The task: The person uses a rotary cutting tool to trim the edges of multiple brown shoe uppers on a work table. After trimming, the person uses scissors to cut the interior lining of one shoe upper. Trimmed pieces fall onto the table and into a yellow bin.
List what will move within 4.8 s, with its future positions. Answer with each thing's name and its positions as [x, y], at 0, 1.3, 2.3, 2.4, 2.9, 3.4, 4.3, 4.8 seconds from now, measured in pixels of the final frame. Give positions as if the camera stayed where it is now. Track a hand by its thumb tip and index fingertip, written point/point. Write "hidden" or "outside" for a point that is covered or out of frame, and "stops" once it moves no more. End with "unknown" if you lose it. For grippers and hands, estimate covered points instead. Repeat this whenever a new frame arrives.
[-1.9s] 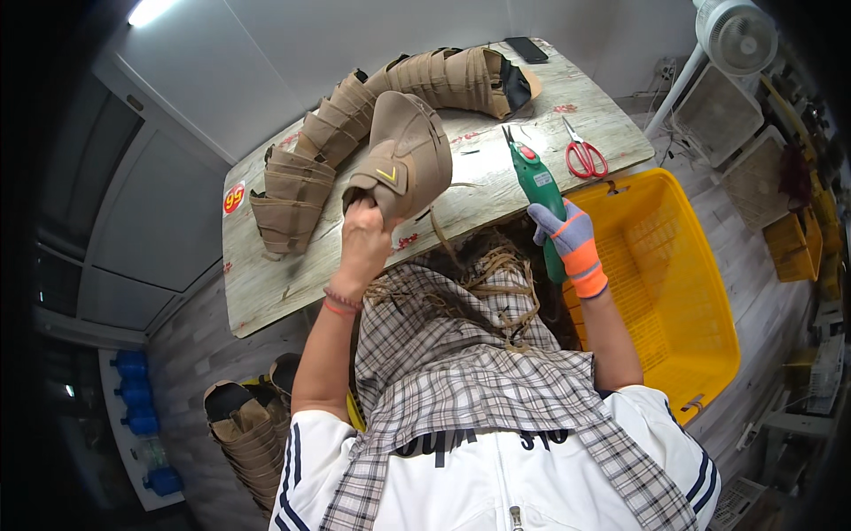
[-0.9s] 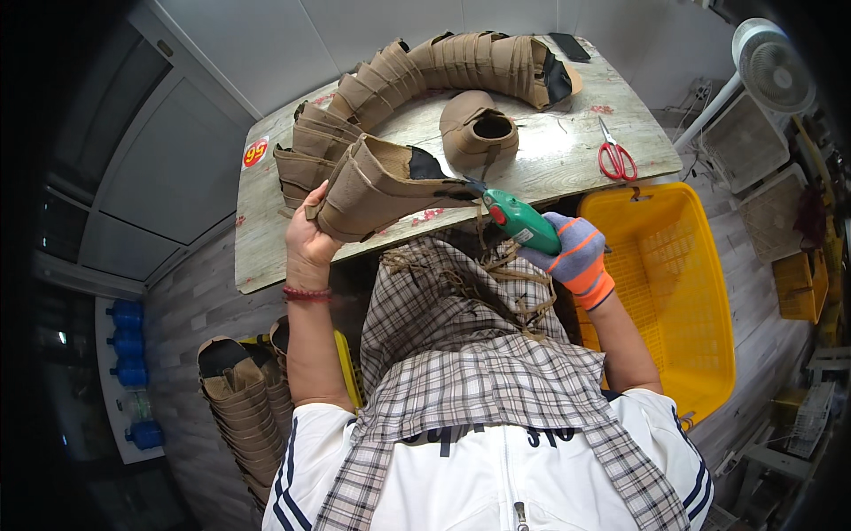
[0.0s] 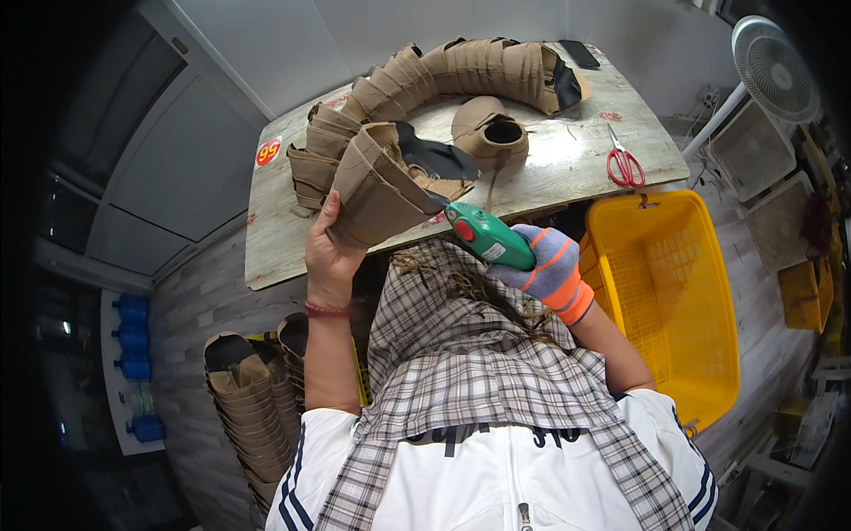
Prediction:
green electric cutter: [488, 238] [521, 185] [562, 200] [543, 203] [516, 223] [504, 232] [496, 206] [528, 186]
nested brown shoe uppers: [386, 183] [440, 183] [506, 120] stops
brown shoe upper: hidden [323, 182] [387, 117] [375, 141] [379, 187] [391, 193] [407, 161] [445, 172]
left hand: [328, 193]/[354, 175] [429, 257]/[439, 240] [343, 107]/[359, 92] [321, 132]/[342, 117] [328, 187]/[344, 174] [345, 182]/[363, 171] [428, 227]/[428, 222] [440, 242]/[449, 227]
right hand: [488, 272]/[505, 236] [522, 205]/[525, 214] [555, 218]/[569, 217] [535, 227]/[561, 208] [515, 252]/[537, 229] [503, 263]/[526, 233] [494, 238]/[506, 230] [528, 210]/[531, 219]

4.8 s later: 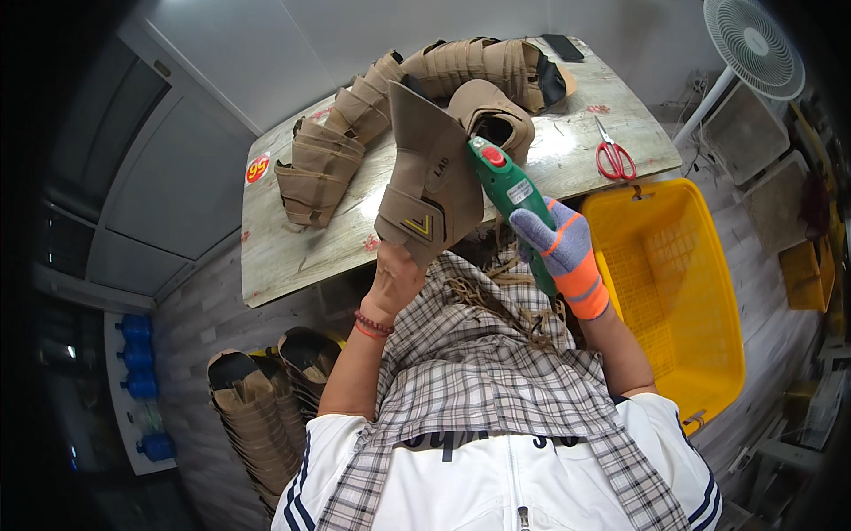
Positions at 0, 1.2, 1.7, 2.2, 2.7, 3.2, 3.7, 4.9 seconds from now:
green electric cutter: [511, 190] [581, 206] [519, 228] [480, 252] [505, 253] [492, 242] [480, 219] [539, 193]
brown shoe upper: [431, 179] [489, 120] stops
brown shoe upper: hidden [303, 201] [298, 204] [322, 234] [381, 215] [388, 201] [380, 178] [259, 217]
left hand: [429, 251]/[436, 235] [338, 205]/[325, 211] [299, 206]/[295, 203] [270, 244]/[282, 229] [329, 211]/[337, 204] [332, 204]/[355, 184] [368, 222]/[366, 193] [272, 256]/[264, 259]
right hand: [512, 214]/[516, 223] [587, 221]/[582, 236] [519, 252]/[530, 244] [485, 282]/[500, 249] [509, 287]/[526, 255] [491, 276]/[512, 242] [477, 257]/[497, 223] [540, 213]/[541, 218]

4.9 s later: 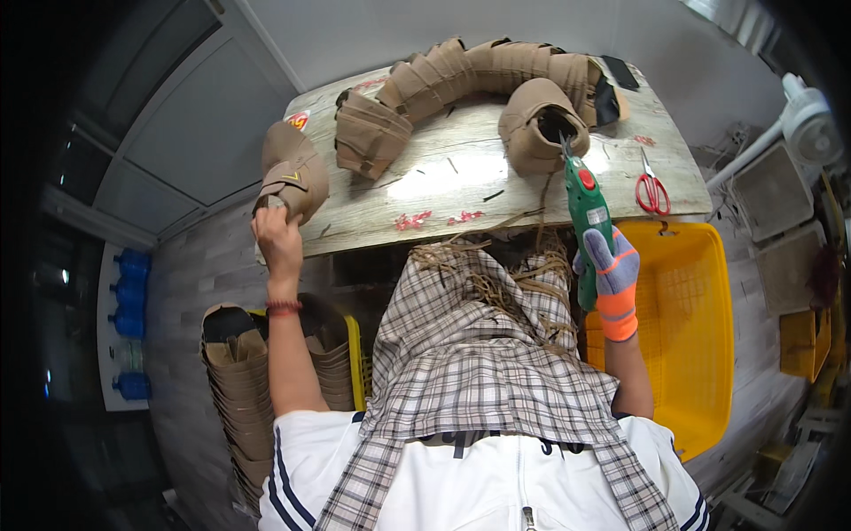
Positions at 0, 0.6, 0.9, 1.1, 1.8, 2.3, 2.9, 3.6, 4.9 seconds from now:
green electric cutter: [588, 210] [564, 230] [553, 238] [546, 236] [553, 245] [545, 246] [531, 219] [552, 197] [578, 237]
brown shoe upper: [366, 143] [363, 142] [373, 131] [336, 145] [413, 171] [447, 179] [455, 151] [474, 140] [289, 170]
left hand: [297, 216]/[288, 218] [367, 156]/[357, 161] [375, 149]/[368, 143] [328, 152]/[326, 142] [353, 157]/[367, 149] [387, 156]/[408, 147] [417, 180]/[421, 147] [457, 215]/[465, 204] [324, 194]/[312, 187]
right hand: [586, 229]/[584, 234] [562, 252]/[566, 254] [549, 261]/[556, 258] [542, 262]/[554, 253] [545, 273]/[571, 249] [539, 278]/[567, 246] [523, 255]/[544, 228] [549, 223]/[550, 229] [580, 255]/[578, 262]

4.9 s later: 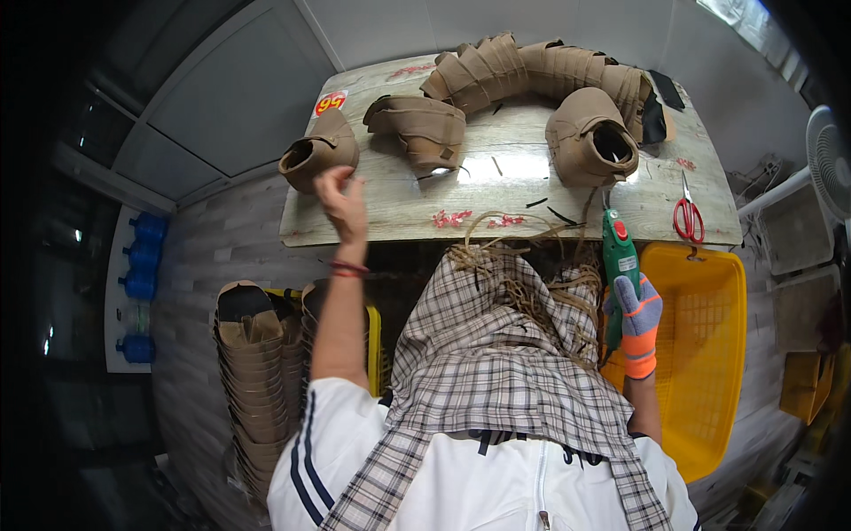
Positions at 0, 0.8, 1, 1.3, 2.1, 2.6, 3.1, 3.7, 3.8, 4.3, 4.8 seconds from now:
green electric cutter: [620, 258] [593, 259] [586, 251] [587, 253] [585, 266] [563, 249] [570, 234] [593, 221] [596, 220] [638, 233] [619, 249]
brown shoe upper: [425, 135] [382, 122] [376, 136] [443, 158] [513, 181] [516, 180] [511, 161] [522, 163] [525, 165] [335, 141] [327, 129]
left hand: [359, 179]/[347, 171] [342, 135]/[339, 122] [292, 154]/[308, 134] [363, 150]/[386, 135] [428, 150]/[446, 145] [426, 176]/[454, 152] [466, 210]/[467, 189] [503, 244]/[504, 233] [505, 249]/[506, 239] [328, 211]/[319, 204] [314, 136]/[307, 131]
right hand: [620, 277]/[616, 282] [589, 282]/[597, 278] [577, 280]/[595, 263] [577, 283]/[606, 257] [576, 301]/[602, 272] [552, 289]/[579, 255] [561, 269]/[577, 250] [590, 249]/[588, 254] [595, 247]/[591, 254] [640, 256]/[630, 263] [621, 271]/[616, 274]

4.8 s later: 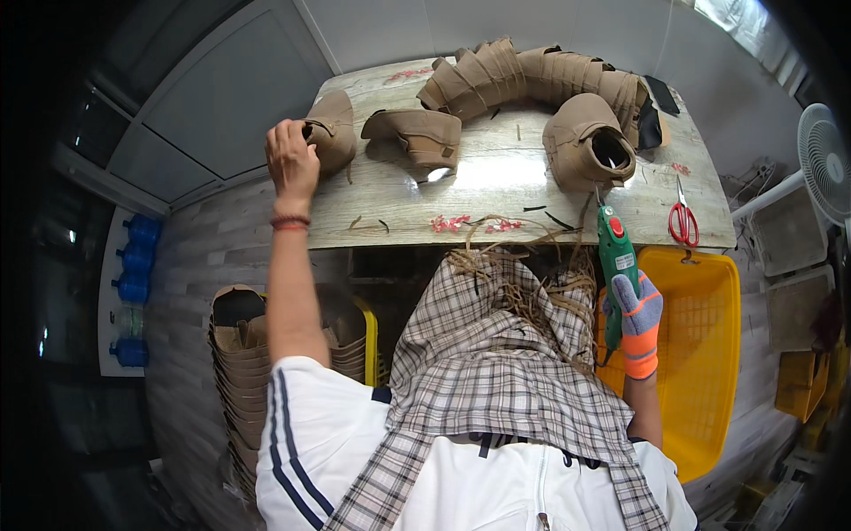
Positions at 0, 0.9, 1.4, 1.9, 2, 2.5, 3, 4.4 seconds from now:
green electric cutter: [617, 254] [581, 265] [586, 277] [578, 278] [574, 277] [555, 251] [559, 245] [594, 238]
brown shoe upper: [419, 138] [440, 178] [469, 194] [487, 200] [487, 196] [477, 179] [493, 170] [307, 128]
left hand: [314, 139]/[308, 134] [370, 164]/[400, 152] [405, 177]/[428, 170] [431, 181]/[450, 175] [425, 182]/[445, 174] [419, 191]/[440, 167] [470, 217]/[469, 199] [295, 151]/[284, 142]
right hand: [619, 275]/[614, 278] [573, 293]/[599, 271] [576, 304]/[603, 285] [569, 308]/[593, 281] [565, 306]/[591, 278] [545, 285]/[569, 258] [550, 279]/[568, 257] [595, 264]/[596, 265]

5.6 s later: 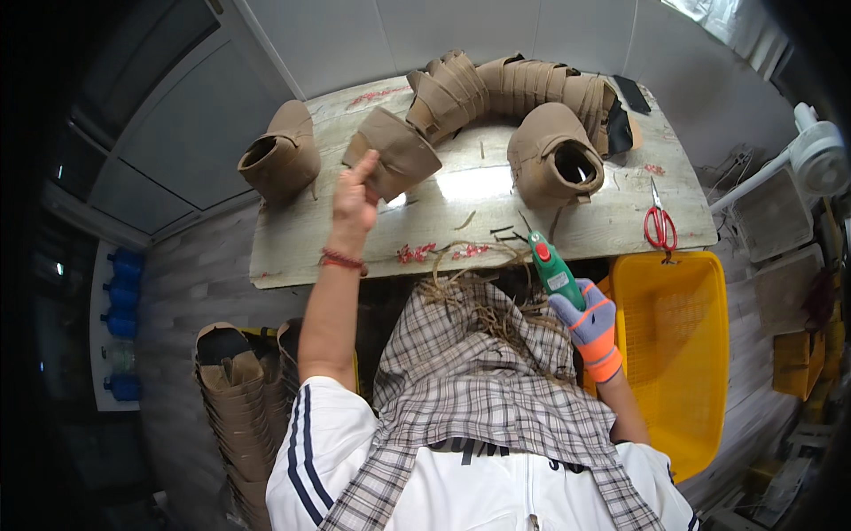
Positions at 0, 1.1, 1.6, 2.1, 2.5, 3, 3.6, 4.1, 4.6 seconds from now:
green electric cutter: [555, 273] [535, 313] [525, 302] [528, 272] [543, 254] [546, 244] [575, 250] [557, 266] [546, 275]
brown shoe upper: [392, 154] [433, 221] [439, 208] [434, 190] [450, 194] [462, 218] [361, 109] [366, 115] [366, 115]
brown shoe upper: [429, 114] [429, 114] [429, 114] [429, 114] [429, 114] [429, 114] [429, 114] [436, 113] [405, 194]
left hand: [370, 154]/[376, 146] [380, 201]/[406, 194] [386, 212]/[406, 191] [424, 254]/[427, 235] [446, 275]/[451, 263] [444, 295]/[459, 282] [369, 114]/[363, 99] [433, 127]/[424, 121] [337, 186]/[358, 172]
right hand: [548, 299]/[562, 289] [535, 349]/[555, 312] [522, 343]/[540, 304] [521, 314]/[538, 287] [536, 291]/[544, 279] [543, 276]/[547, 272] [572, 278]/[576, 275] [553, 292]/[559, 286] [537, 307]/[564, 283]

